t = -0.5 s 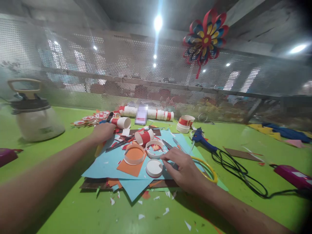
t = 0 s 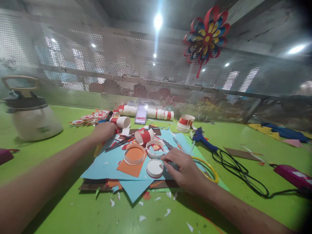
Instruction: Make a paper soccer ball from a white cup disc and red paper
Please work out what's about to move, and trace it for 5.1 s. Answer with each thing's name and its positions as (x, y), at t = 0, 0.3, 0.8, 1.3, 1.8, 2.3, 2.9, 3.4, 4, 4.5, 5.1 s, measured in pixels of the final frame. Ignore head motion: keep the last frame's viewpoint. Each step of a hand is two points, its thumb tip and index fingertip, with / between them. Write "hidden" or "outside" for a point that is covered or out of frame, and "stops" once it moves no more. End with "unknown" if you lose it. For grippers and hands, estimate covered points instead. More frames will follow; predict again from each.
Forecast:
white paper cup ring: (156, 149) (156, 149) (156, 149) (156, 149) (155, 148) (163, 140) (166, 143) (170, 139) (158, 148) (158, 147) (162, 143)
left hand: (118, 130)/(117, 134) (119, 128)/(117, 128) (128, 121)/(123, 128) (139, 150)/(135, 152) (127, 158)/(127, 163) (117, 156)/(124, 160) (139, 143)/(145, 136) (139, 137)/(136, 138) (135, 138)/(134, 139) (136, 140)/(135, 141) (129, 135)/(132, 136)
right hand: (165, 162)/(161, 164) (166, 161)/(161, 163) (170, 155)/(166, 157) (181, 145)/(178, 145) (166, 159)/(161, 152) (174, 149)/(170, 148) (177, 150)/(172, 150) (180, 147)/(175, 147) (170, 153)/(165, 153) (171, 152)/(166, 152) (173, 150)/(169, 150)

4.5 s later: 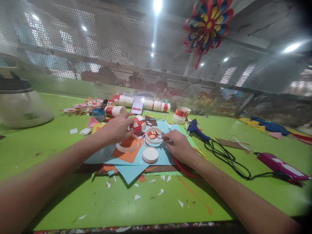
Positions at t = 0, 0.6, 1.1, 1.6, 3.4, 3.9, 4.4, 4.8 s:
white paper cup ring: (154, 136) (158, 133) (166, 124) (186, 113) hidden (180, 109) (188, 100) (182, 109)
left hand: (133, 128)/(131, 129) (125, 123)/(128, 124) (129, 122)/(131, 123) (130, 122)/(133, 123) (136, 125)/(140, 127) stops
right hand: (166, 140)/(162, 141) (168, 139)/(164, 139) (167, 133)/(168, 136) (184, 116)/(185, 119) unknown

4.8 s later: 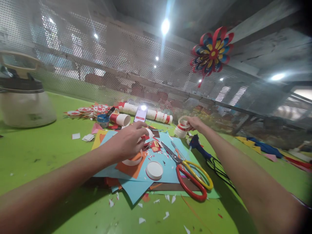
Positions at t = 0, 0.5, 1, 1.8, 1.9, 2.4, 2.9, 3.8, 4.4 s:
left hand: (144, 138)/(147, 140) (144, 139)/(147, 141) (150, 149)/(155, 150) (151, 150)/(156, 155) (152, 151)/(156, 155) (152, 152)/(156, 155) (151, 155)/(156, 159) (150, 144)/(153, 147) (127, 128)/(131, 129)

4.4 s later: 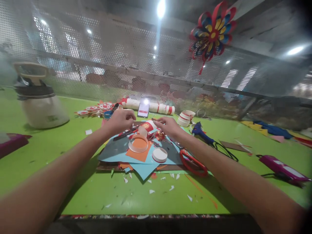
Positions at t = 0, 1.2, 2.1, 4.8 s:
white paper cup ring: hidden (187, 114) (184, 104) hidden
thin white cup rim ring: (138, 144) (155, 128) (152, 125) hidden
left hand: (132, 121)/(136, 121) (154, 136)/(150, 139) (152, 127)/(151, 127) (123, 129)/(125, 130)
right hand: (153, 123)/(155, 126) (190, 114)/(191, 111) (182, 108)/(183, 106) (182, 118)/(183, 118)

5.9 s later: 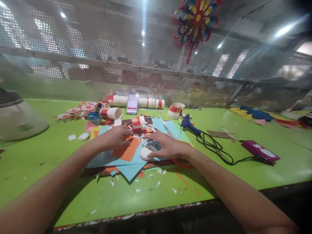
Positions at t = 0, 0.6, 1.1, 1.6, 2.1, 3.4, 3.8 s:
white cup disc: (147, 153) (145, 148) (147, 142) (149, 140) (148, 139) (147, 151) (147, 151)
orange paper square: (126, 149) (126, 149) (126, 149) (126, 149) (126, 149) (133, 146) (135, 143)
left hand: (130, 141)/(133, 138) (133, 137)/(133, 139) (133, 135)/(134, 137) (144, 144)/(151, 132) (151, 149)/(154, 130) (126, 156)/(126, 154) (127, 152)/(127, 152)
right hand: (149, 157)/(142, 138) (147, 153)/(139, 138) (150, 141)/(142, 134) (151, 135)/(144, 132) (147, 143)/(146, 128) (165, 123)/(163, 125) (158, 133)/(156, 134)

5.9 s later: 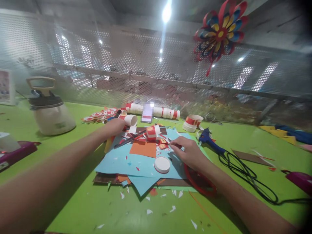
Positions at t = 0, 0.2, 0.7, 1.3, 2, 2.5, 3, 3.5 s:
small red paper piece: hidden hidden hidden hidden hidden hidden (163, 161) (156, 155)
right hand: (172, 146)/(170, 149) (172, 146)/(170, 149) (171, 145)/(169, 149) (170, 148)/(168, 150) (169, 150)/(166, 153) (167, 150)/(165, 154) (162, 155)/(166, 157) (158, 154)/(160, 156)

